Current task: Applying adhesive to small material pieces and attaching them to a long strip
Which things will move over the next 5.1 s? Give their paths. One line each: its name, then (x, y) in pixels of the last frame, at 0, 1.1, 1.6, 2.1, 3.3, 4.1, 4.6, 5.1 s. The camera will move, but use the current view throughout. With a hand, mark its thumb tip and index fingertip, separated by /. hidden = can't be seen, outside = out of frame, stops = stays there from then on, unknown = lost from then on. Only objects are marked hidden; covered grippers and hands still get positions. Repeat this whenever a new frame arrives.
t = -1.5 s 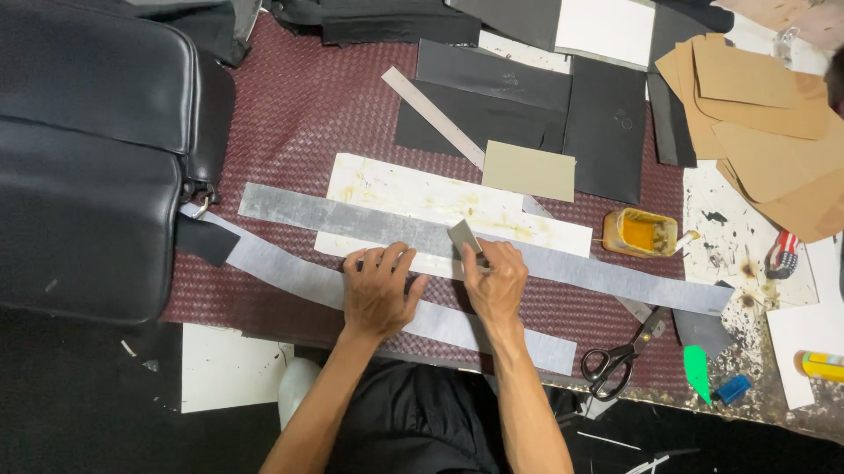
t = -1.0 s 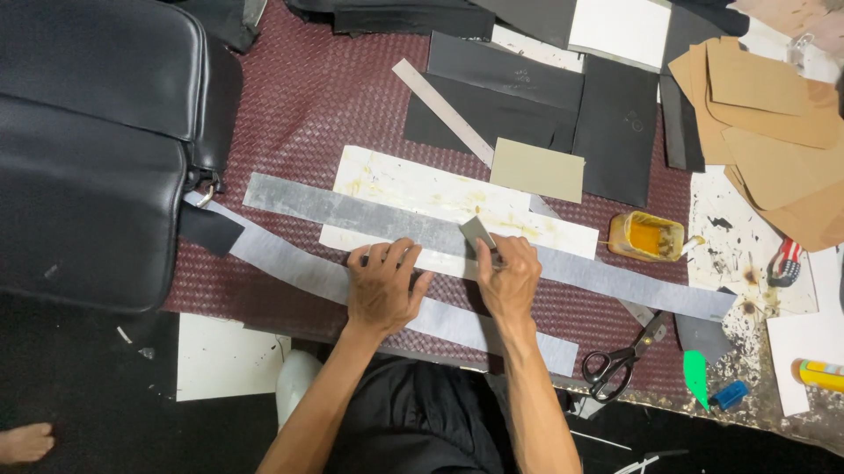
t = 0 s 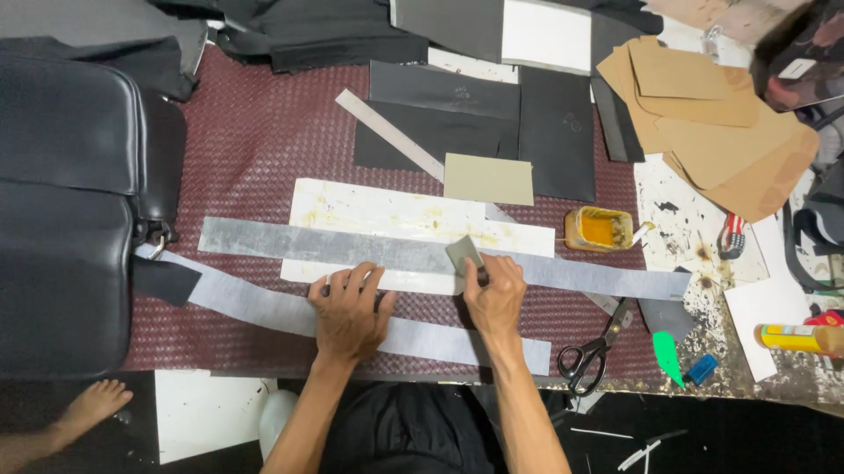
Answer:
small beige spreader card: (463, 254) (516, 269) (535, 279) stops
long grey material strip: (440, 257) (440, 257) (440, 257) (440, 257) (459, 260) stops
left hand: (394, 292)/(379, 269) (390, 294)/(380, 270) (384, 292)/(381, 274) (348, 274)/(344, 278) (362, 266)/(377, 228) (318, 268)/(326, 223) (242, 242)/(226, 210) (202, 249)/(173, 223)
right hand: (469, 262)/(472, 262) (520, 277)/(523, 273) (535, 285)/(539, 281) (537, 279)/(539, 268) (542, 275)/(539, 266) (541, 273)/(538, 268) (541, 276)/(544, 268) (540, 281)/(544, 270)

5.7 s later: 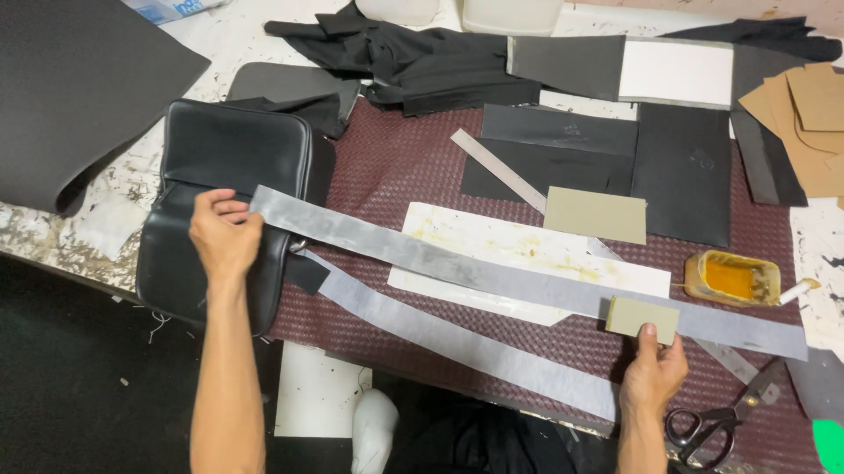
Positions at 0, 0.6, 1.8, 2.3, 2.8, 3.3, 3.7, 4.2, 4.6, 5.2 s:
small beige spreader card: (642, 319) (645, 316) (751, 271) (784, 276) (791, 318) (558, 266) (471, 262) (471, 269) (458, 263) (460, 269)
long grey material strip: (508, 280) (480, 276) (453, 270) stops
left hand: (252, 217)/(232, 195) (221, 235)/(239, 211) (387, 282)/(386, 271) (390, 283)/(387, 271) (393, 285)/(388, 272) (407, 294)/(393, 277) stops
right hand: (649, 325)/(655, 316) (653, 321)/(651, 316) (760, 276)/(769, 272) (792, 283)/(802, 280) (803, 323)/(810, 319) (562, 276)/(565, 261) (474, 260)/(469, 257) (476, 266)/(477, 266) (461, 258)/(465, 260) (461, 266)/(467, 268)

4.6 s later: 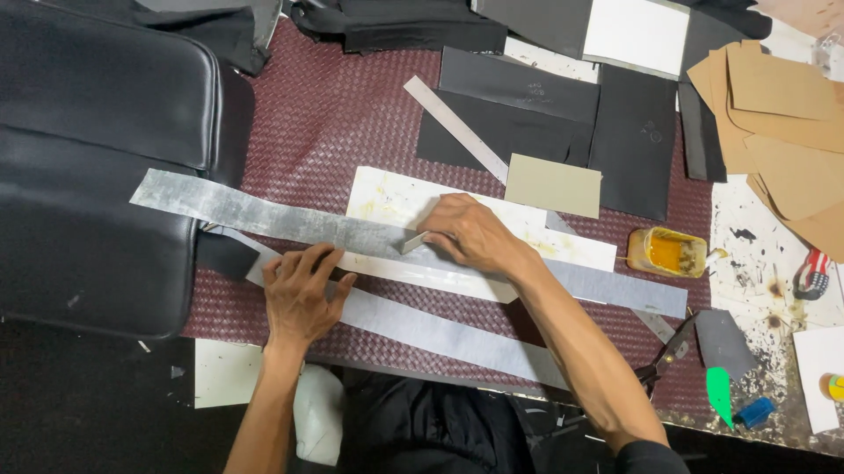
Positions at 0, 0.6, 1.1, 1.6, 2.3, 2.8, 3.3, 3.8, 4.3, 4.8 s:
small beige spreader card: (417, 241) (421, 248) (422, 250) (504, 248) (673, 244) (722, 271) (699, 277) (714, 261) (740, 264) (547, 262)
small tub of yellow glue: (667, 252) (667, 252) (667, 252) (667, 252) (667, 252) (667, 252) (654, 283) (661, 274) (672, 253) (672, 253)
right hand: (421, 235)/(424, 237) (422, 246)/(428, 247) (417, 248)/(425, 252) (514, 252)/(509, 249) (678, 251)/(685, 244) (731, 277)/(751, 275) (707, 287)/(704, 286) (719, 267)/(723, 268) (745, 267)/(746, 263) (555, 267)/(556, 254)

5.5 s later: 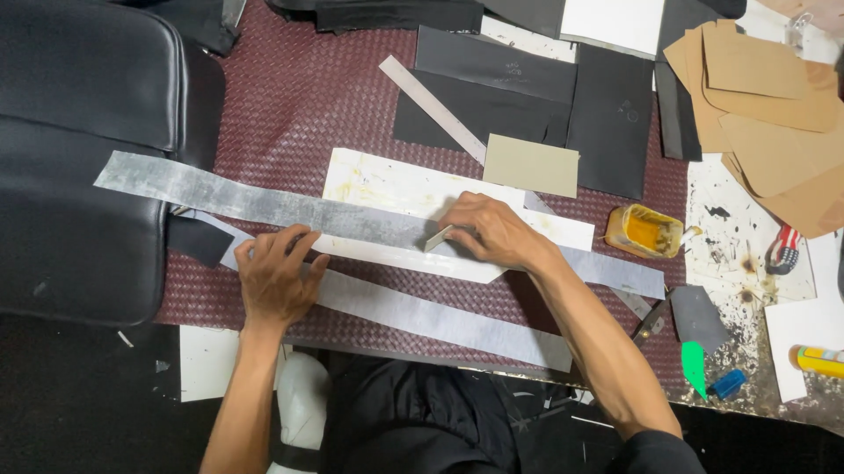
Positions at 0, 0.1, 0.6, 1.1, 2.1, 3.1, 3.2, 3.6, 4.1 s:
small beige spreader card: (439, 237) (450, 237) (425, 232) (468, 240) (461, 237) (515, 257) (525, 259) (482, 242) (471, 241)
right hand: (441, 236)/(440, 237) (456, 234)/(452, 236) (428, 227)/(422, 230) (468, 238)/(460, 240) (462, 238)/(455, 240) (527, 253)/(523, 256) (537, 253)/(532, 258) (488, 239)/(482, 240) (474, 238)/(460, 246)

